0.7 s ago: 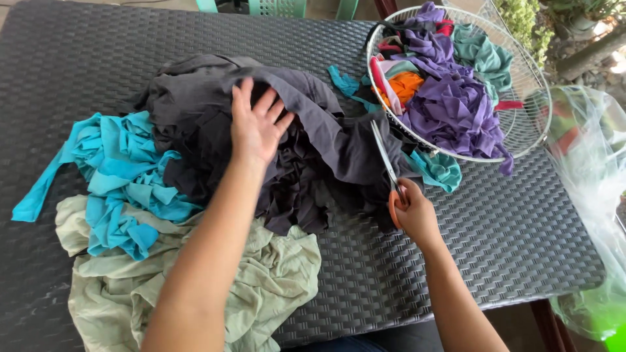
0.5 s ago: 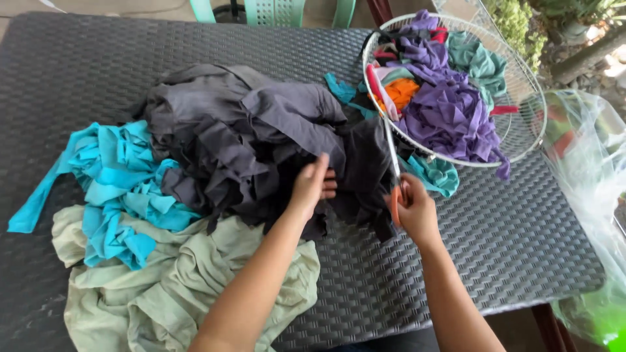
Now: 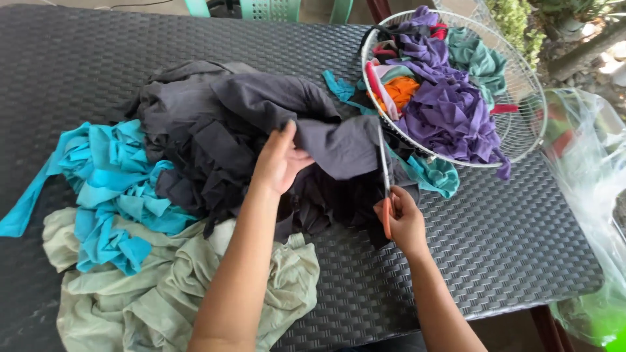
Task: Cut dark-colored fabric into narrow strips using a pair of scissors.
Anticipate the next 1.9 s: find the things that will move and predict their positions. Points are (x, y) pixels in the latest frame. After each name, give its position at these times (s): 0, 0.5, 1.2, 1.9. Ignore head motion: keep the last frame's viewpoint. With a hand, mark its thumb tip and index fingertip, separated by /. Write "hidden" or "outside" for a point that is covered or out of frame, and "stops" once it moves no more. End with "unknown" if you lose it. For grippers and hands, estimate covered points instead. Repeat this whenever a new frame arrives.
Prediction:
orange-handled scissors: (385, 182) (399, 183) (397, 155) (423, 146)
dark gray fabric piece: (311, 129) (316, 130) (323, 139) (327, 149)
left hand: (293, 128)/(306, 128) (292, 141)/(317, 138) (329, 170)/(349, 173) (312, 151)/(341, 146)
right hand: (377, 209)/(391, 187) (384, 207)/(399, 186) (379, 179)/(397, 161) (398, 171)/(421, 154)

